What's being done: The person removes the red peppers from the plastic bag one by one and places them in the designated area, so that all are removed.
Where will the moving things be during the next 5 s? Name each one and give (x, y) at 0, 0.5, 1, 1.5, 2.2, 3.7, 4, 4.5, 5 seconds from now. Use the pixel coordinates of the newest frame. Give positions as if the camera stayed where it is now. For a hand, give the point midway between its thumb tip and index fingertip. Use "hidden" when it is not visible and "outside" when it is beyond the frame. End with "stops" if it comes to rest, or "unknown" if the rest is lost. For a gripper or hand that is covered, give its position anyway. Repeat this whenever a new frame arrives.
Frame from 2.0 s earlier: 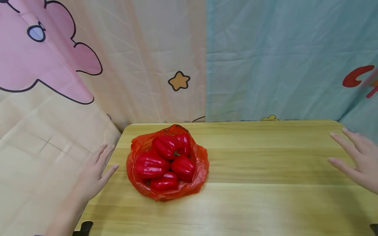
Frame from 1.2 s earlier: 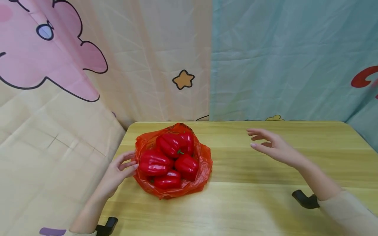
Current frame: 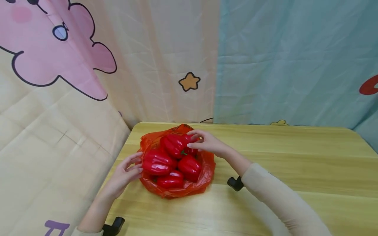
red bell pepper: (174, 146) (174, 145) (173, 145) (177, 141) (196, 132) (230, 136) (230, 136) (228, 132) (225, 128)
right hand: (186, 141) (177, 142) (176, 142) (180, 139) (200, 128) (233, 134) (233, 134) (230, 129) (228, 124)

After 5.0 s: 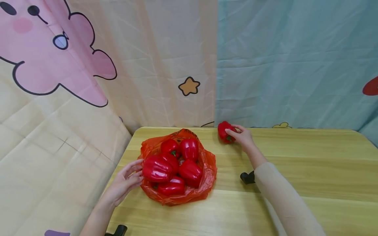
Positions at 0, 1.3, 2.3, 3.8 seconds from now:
right hand: (229, 127) (230, 126) (221, 136) (159, 168)

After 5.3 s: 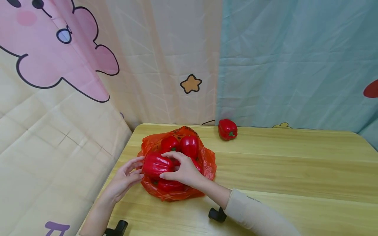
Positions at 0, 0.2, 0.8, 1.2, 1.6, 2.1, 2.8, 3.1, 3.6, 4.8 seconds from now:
red bell pepper: (158, 165) (158, 165) (162, 165) (166, 159) (169, 153) (181, 144) (208, 135) (223, 131) (241, 131) (257, 138)
right hand: (159, 166) (160, 165) (165, 164) (168, 158) (173, 152) (185, 144) (213, 135) (229, 132) (246, 131) (264, 137)

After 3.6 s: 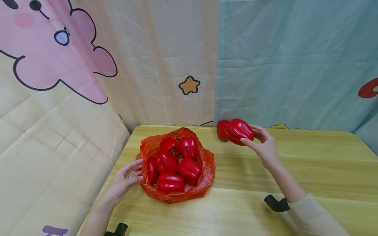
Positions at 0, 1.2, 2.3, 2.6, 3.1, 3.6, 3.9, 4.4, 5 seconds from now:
red bell pepper: (240, 132) (256, 138) (250, 136) (249, 133) (247, 130) stops
right hand: (245, 131) (262, 137) (255, 134) (253, 132) (251, 129) (249, 128) (249, 129) (253, 129) (246, 134)

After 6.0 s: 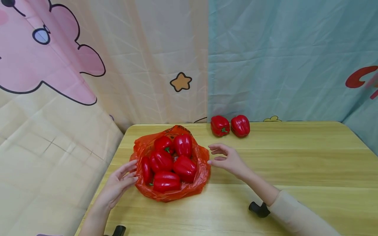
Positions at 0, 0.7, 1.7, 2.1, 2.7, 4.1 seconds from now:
right hand: (207, 155) (190, 166) (184, 171) (184, 172) (184, 170) (187, 166)

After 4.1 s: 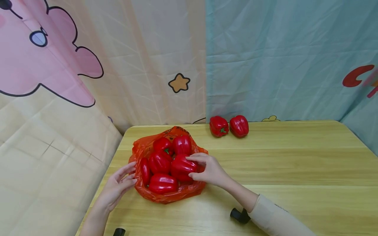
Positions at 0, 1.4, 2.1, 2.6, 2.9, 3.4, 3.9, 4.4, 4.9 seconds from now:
red bell pepper: (185, 168) (213, 149) (231, 145) (246, 145) (255, 145) (264, 144) (267, 143) (268, 138) (264, 132)
right hand: (186, 167) (216, 149) (236, 144) (251, 145) (260, 144) (270, 144) (273, 142) (273, 136) (267, 130)

